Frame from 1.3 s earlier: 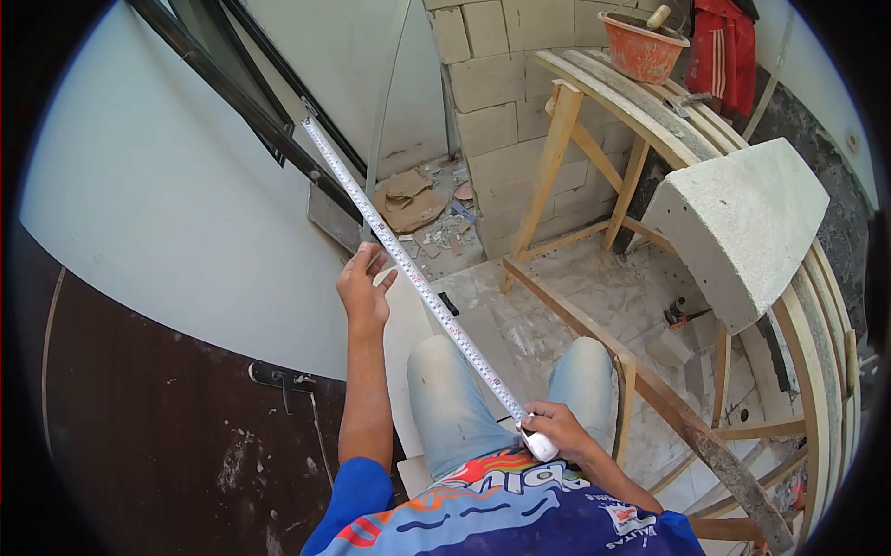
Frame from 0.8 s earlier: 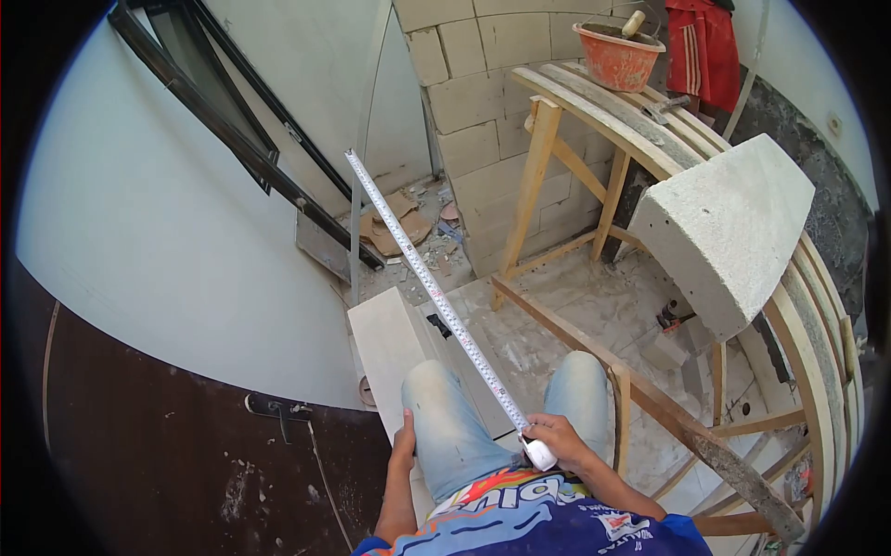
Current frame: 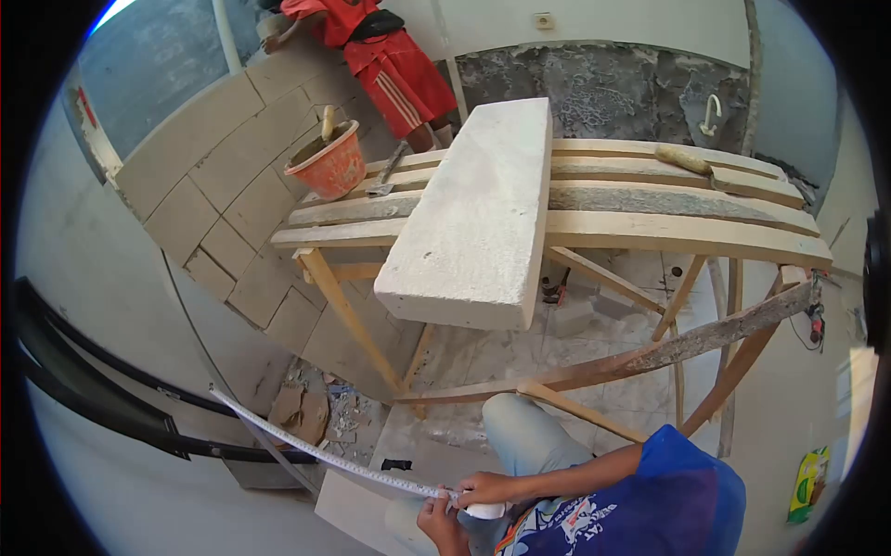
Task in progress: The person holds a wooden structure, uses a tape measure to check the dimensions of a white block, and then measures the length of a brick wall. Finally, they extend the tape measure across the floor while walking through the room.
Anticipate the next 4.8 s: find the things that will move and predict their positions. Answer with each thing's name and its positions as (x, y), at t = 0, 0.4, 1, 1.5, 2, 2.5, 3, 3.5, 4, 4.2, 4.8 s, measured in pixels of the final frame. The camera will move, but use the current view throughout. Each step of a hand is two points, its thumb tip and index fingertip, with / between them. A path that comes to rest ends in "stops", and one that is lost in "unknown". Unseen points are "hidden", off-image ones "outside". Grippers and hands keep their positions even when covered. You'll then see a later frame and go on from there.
white tape measure: (482, 509) (518, 501) (600, 466) (564, 477) (548, 511) (520, 555) (547, 536) (678, 494) (732, 464) (726, 462) (677, 482)
left hand: (439, 496)/(440, 492) (321, 494)/(323, 488) (171, 472)/(181, 473) (384, 517)/(397, 519) (429, 507)/(407, 500) (423, 510)/(413, 504) (464, 509)/(452, 503) (619, 448)/(608, 442) (670, 436)/(658, 432) (656, 444)/(643, 442) (659, 447)/(648, 444)
right hand: (455, 507)/(458, 502) (505, 509)/(484, 490) (586, 477)/(573, 473) (548, 488)/(536, 482) (527, 523)/(518, 510) outside/(490, 550) (531, 545)/(523, 536) (672, 497)/(665, 494) (727, 464)/(721, 463) (721, 463)/(717, 463) (712, 481)/(705, 479)

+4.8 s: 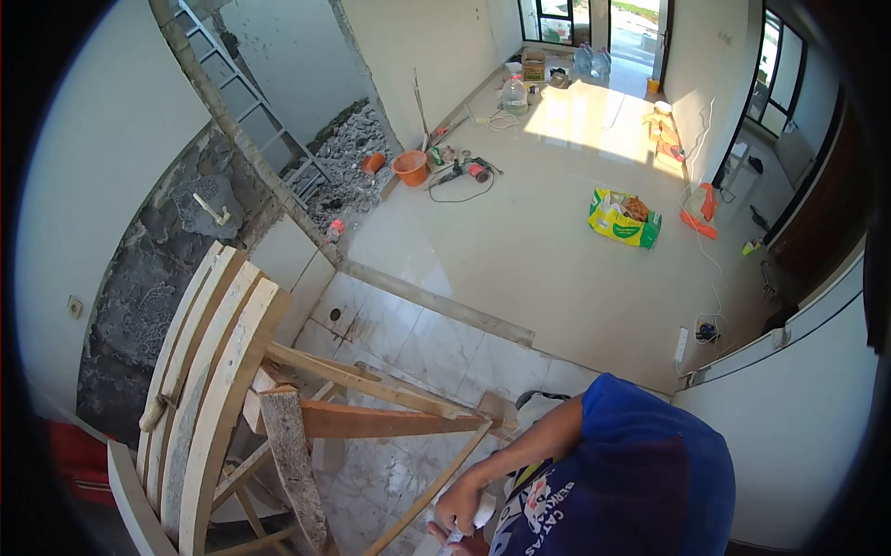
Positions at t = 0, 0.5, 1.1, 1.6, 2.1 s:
white tape measure: (479, 513) (524, 413) (560, 210) (558, 85) (554, 85)
left hand: (445, 493)/(439, 497) (483, 379)/(476, 387) (548, 280)/(544, 292) (550, 206)/(551, 217) (553, 134)/(554, 143)
right hand: (472, 531)/(468, 529) (511, 431)/(501, 435) (561, 211)/(555, 219) (555, 88)/(552, 93) (552, 84)/(551, 86)

